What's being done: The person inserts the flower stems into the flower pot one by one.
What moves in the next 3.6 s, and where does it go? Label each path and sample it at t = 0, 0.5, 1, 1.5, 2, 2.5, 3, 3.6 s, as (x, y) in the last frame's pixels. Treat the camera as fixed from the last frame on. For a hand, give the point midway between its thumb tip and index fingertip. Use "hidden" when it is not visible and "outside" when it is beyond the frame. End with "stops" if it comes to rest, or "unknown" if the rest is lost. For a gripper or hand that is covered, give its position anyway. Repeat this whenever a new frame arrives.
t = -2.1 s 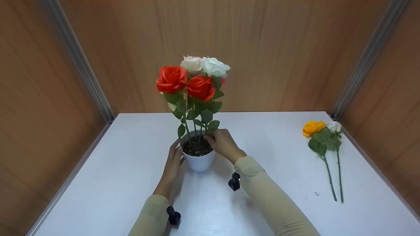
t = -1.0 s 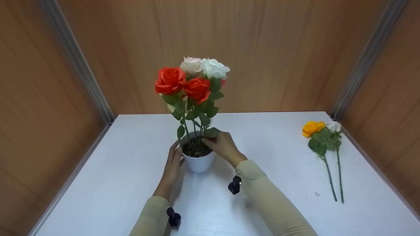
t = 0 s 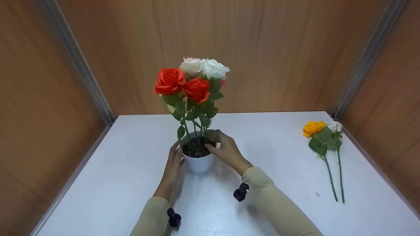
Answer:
yellow rose: (322, 148) (322, 148) (322, 148) (322, 148) (322, 148) (321, 149) (317, 150) (311, 147)
right hand: (204, 140) (215, 142) (250, 143) (280, 148) (311, 149) (323, 164) (320, 171) (311, 166)

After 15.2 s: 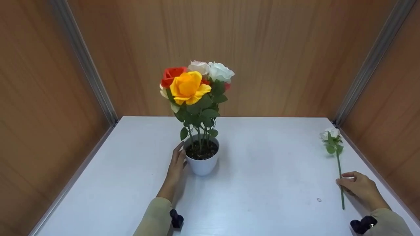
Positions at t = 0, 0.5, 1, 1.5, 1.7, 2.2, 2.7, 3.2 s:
white rose: (339, 162) (340, 163) (334, 163) (313, 153) (305, 151) (278, 140) (261, 130) (249, 120)
right hand: (337, 177) (337, 180) (333, 182) (314, 174) (305, 170) (279, 161) (259, 154) (244, 148)

